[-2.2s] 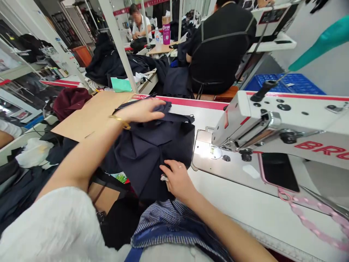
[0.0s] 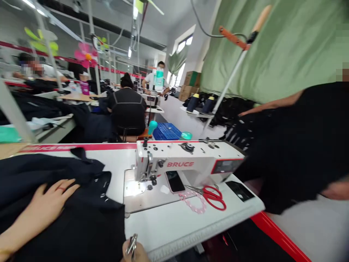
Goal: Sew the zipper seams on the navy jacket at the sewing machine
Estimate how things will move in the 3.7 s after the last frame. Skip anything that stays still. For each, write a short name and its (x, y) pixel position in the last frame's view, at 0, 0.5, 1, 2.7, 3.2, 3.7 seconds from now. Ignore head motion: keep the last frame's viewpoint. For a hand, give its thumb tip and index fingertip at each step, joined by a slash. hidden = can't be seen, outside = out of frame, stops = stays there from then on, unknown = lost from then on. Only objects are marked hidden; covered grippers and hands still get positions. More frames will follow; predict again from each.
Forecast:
navy jacket: (65, 207) (3, 226) (13, 220) (126, 200) (122, 195) hidden
black zipper with metal sliders: hidden (121, 253) (121, 256) (139, 224) (140, 221) (147, 217)
left hand: (73, 192)/(83, 184) (95, 192)/(96, 181) (114, 191)/(118, 191) unknown

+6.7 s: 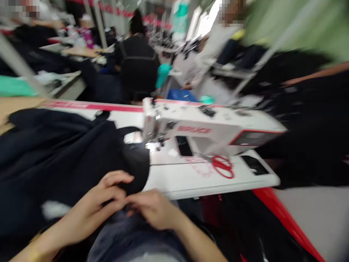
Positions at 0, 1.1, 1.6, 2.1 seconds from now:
black zipper with metal sliders: (130, 207) (142, 199) (144, 201) (146, 180)
right hand: (135, 207)/(117, 209) (138, 187)/(134, 186) (139, 193)/(138, 196) (146, 164)/(141, 164)

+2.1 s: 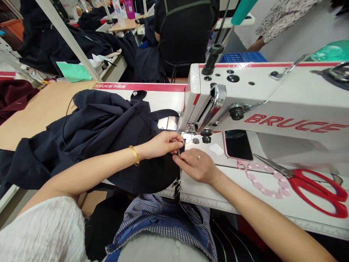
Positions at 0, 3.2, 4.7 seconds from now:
navy jacket: (106, 138) (121, 132) (121, 130)
black zipper with metal sliders: (178, 178) (182, 187) (182, 187)
right hand: (180, 159)/(174, 158) (186, 147)/(181, 144) (187, 147)/(180, 142)

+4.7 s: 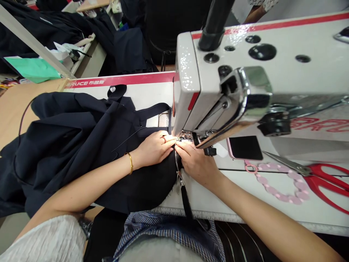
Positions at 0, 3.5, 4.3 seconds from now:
navy jacket: (95, 146) hidden (95, 167)
black zipper with metal sliders: (183, 189) (199, 258) (199, 258)

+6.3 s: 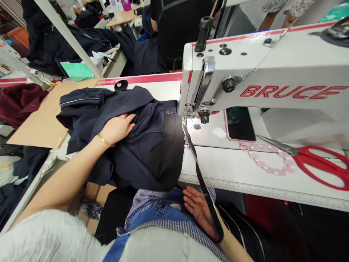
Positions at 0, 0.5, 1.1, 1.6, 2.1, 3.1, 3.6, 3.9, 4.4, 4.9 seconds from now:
navy jacket: (128, 135) (121, 133) (128, 134) (126, 133) (130, 137) (131, 144) (128, 139) (127, 137) (128, 130) (126, 128)
black zipper with metal sliders: (200, 178) (177, 166) (172, 170) (172, 156) (151, 157) (172, 171) (174, 167) (178, 160) (181, 158) (182, 156)
left hand: (134, 124)/(135, 115) (185, 130)/(189, 137) (159, 207)/(161, 215) (154, 151)/(156, 146) (138, 163)/(142, 152) (150, 211)/(163, 200) (158, 216)/(169, 204) (177, 195)/(174, 184) (174, 145)/(174, 128) (173, 147)/(183, 140)
right hand: (193, 191)/(183, 189) (165, 190)/(155, 184) (166, 189)/(163, 191) (138, 197)/(135, 183) (163, 188)/(157, 187) (161, 200)/(167, 216) (174, 196)/(170, 194) (177, 196)/(169, 196) (182, 194)/(174, 192) (182, 191)/(174, 190)

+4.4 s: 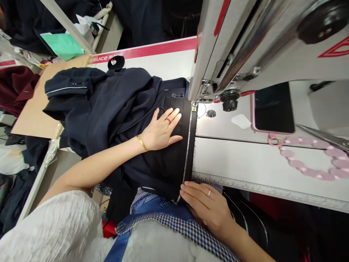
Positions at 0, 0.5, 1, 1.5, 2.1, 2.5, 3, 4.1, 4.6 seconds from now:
navy jacket: (123, 120) (121, 117) (123, 117) (121, 114) (123, 115) (124, 114) (125, 114) (124, 119) (127, 114)
black zipper with metal sliders: (189, 153) (190, 151) (192, 146) (193, 144) (192, 144) (194, 139) (190, 125) (192, 155) (189, 149)
left hand: (181, 137)/(181, 116) (180, 138)/(193, 131) (187, 144)/(193, 132) (187, 150)/(191, 124) (185, 160)/(192, 145) (186, 139)/(194, 127) (182, 127)/(186, 115) (180, 154)/(185, 149) (186, 155)/(183, 154)
right hand: (190, 197)/(180, 193) (189, 192)/(180, 190) (191, 187)/(182, 185) (196, 173)/(188, 170) (198, 173)/(187, 171) (198, 148)/(189, 150) (193, 139)/(191, 126) (189, 184)/(177, 196) (190, 176)/(200, 194)

